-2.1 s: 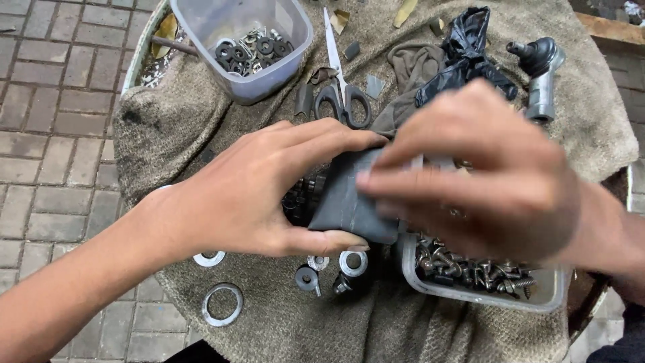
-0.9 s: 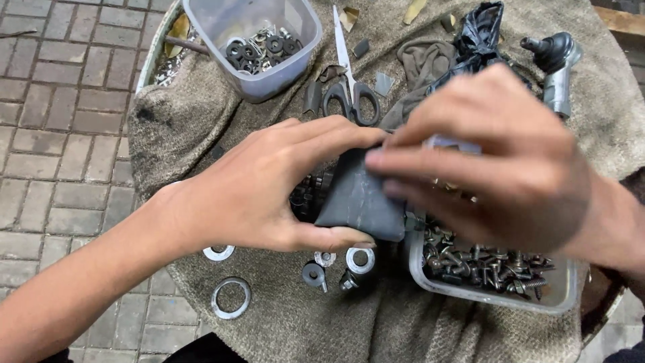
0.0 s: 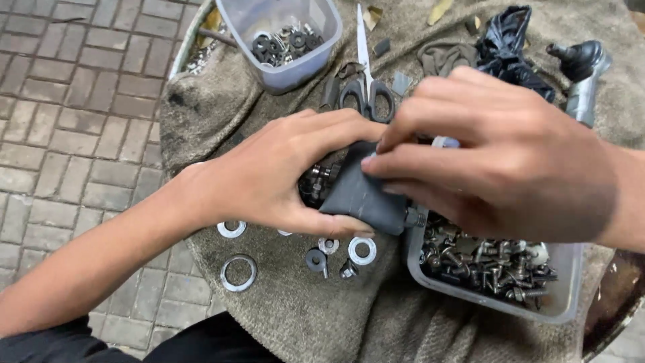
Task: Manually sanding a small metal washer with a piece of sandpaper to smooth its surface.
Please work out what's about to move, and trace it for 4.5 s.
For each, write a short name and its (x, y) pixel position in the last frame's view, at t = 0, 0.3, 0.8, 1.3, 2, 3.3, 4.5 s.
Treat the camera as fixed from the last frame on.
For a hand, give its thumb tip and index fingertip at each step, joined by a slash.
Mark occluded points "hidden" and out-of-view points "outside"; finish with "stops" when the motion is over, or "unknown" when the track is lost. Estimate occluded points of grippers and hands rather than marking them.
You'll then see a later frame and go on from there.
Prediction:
small metal washer: (379, 163) (377, 158) (387, 199) (385, 153) (380, 202) (380, 170) (380, 199)
left hand: (368, 236)/(396, 141) (363, 236)/(385, 150) (364, 236)/(390, 141) (375, 242)/(377, 138) stops
right hand: (393, 185)/(371, 163) (389, 182)/(366, 163) (429, 244)/(375, 212) (386, 192)/(382, 151) (394, 238)/(370, 211) (393, 183)/(375, 174) (427, 224)/(372, 208)

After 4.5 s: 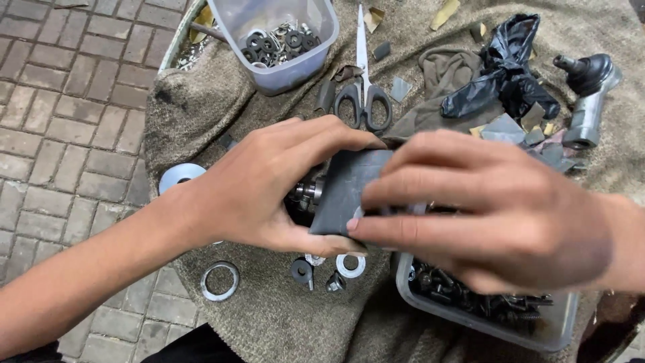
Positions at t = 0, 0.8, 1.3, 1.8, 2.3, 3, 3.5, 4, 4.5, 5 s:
small metal washer: (369, 217) (368, 215) (373, 188) (380, 149) (375, 167) (372, 189) (378, 156) (377, 159) (368, 192) (369, 216)
right hand: (417, 250)/(360, 224) (430, 270)/(359, 224) (382, 207)/(366, 192) (391, 175)/(370, 152) (376, 207)/(362, 189) (391, 213)/(361, 194) (384, 180)/(368, 158) (389, 183)/(365, 160) (375, 211)/(357, 199) (374, 248)/(351, 221)

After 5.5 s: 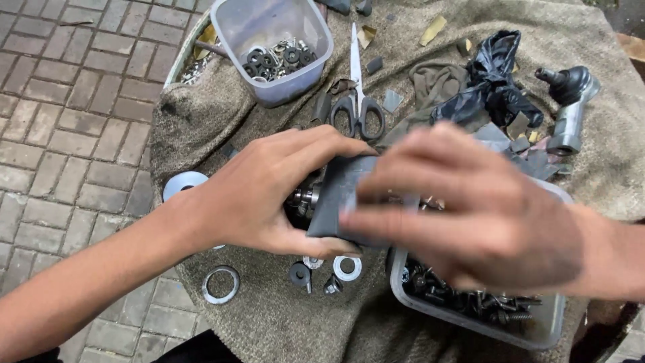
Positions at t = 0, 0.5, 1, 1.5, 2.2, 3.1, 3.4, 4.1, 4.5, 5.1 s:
small metal washer: (359, 209) (360, 208) (366, 191) (367, 191) (364, 200) (370, 168) (370, 168) (363, 223) (370, 171) (367, 190)
right hand: (375, 225)/(346, 214) (380, 214)/(355, 195) (372, 230)/(358, 198) (369, 212)/(364, 195) (383, 219)/(364, 211) (383, 184)/(367, 173) (378, 186)/(374, 175) (415, 283)/(361, 239) (393, 211)/(368, 194) (368, 217)/(364, 200)

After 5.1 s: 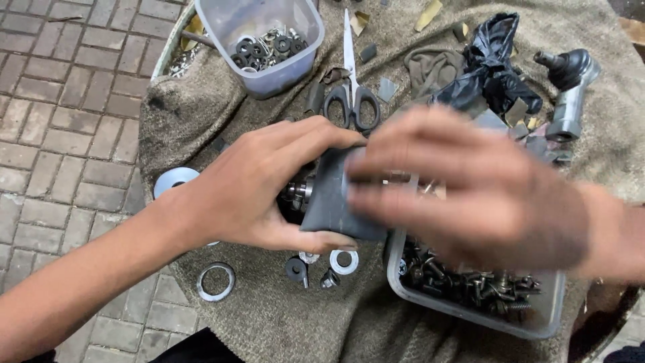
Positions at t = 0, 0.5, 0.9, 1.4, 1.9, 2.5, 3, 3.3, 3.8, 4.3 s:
small metal washer: (359, 184) (370, 174) (376, 152) (378, 151) (358, 203) (364, 211) (382, 229) (383, 243) (373, 222) (373, 218)
folded gray sandpaper: (344, 195) (344, 196) (345, 194) (345, 194) (343, 195) (346, 199) (353, 218) (351, 224) (342, 207) (341, 206)
left hand: (348, 253)/(359, 150) (349, 253)/(358, 153) (351, 252)/(359, 147) (349, 252)/(357, 145) (349, 251)/(358, 144) (354, 249)/(360, 152) (365, 263)/(365, 168) (363, 253)/(360, 164) (355, 244)/(350, 152) (355, 248)/(348, 153)
right hand: (360, 212)/(356, 194) (365, 192)/(366, 174) (375, 141)/(369, 114) (386, 130)/(368, 113) (379, 207)/(354, 184) (376, 221)/(359, 204) (384, 242)/(364, 226) (394, 249)/(362, 230) (389, 241)/(359, 225) (388, 234)/(363, 221)

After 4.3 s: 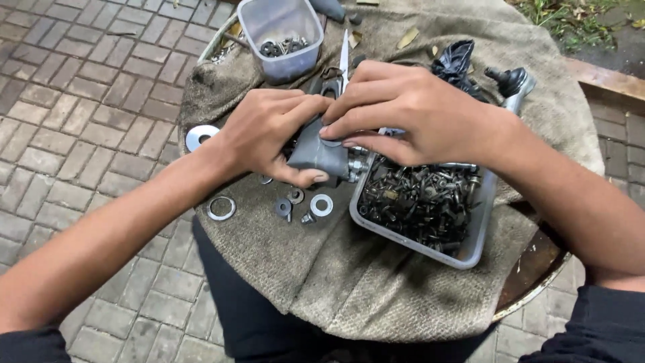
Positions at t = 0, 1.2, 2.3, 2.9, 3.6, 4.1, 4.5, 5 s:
small metal washer: (332, 135) (324, 134) (330, 129) (330, 123) (331, 125) (331, 120) (335, 123) (332, 128)
left hand: (326, 181)/(328, 114) (326, 180)/(324, 114) (337, 125)/(351, 131) (340, 118)/(343, 114) (315, 133)/(336, 114) (316, 133)/(342, 114) (315, 134)/(340, 116) (318, 138)/(346, 125)

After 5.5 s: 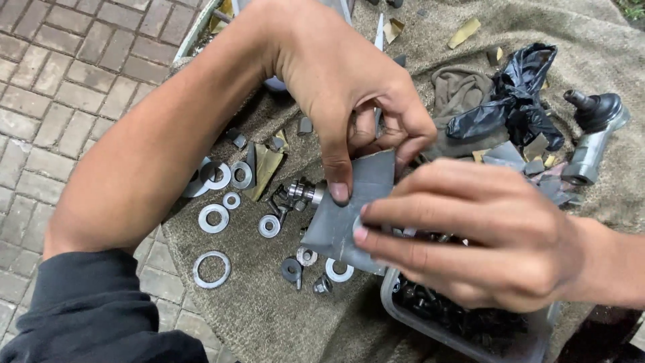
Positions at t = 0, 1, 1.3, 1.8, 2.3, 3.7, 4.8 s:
small metal washer: (370, 227) (375, 218) (373, 218) (373, 218) (372, 215) (361, 242) (366, 188)
left hand: (343, 204)/(383, 169) (365, 202)/(424, 186) (344, 202)/(396, 188) (343, 203)/(374, 178) (343, 207)/(380, 194) (335, 215)/(383, 204) (337, 210)/(358, 172)
right hand: (392, 265)/(361, 238) (397, 252)/(368, 230) (413, 264)/(366, 231) (407, 262)/(368, 229) (396, 252)/(364, 224) (361, 267)/(354, 247) (370, 211)/(365, 198)

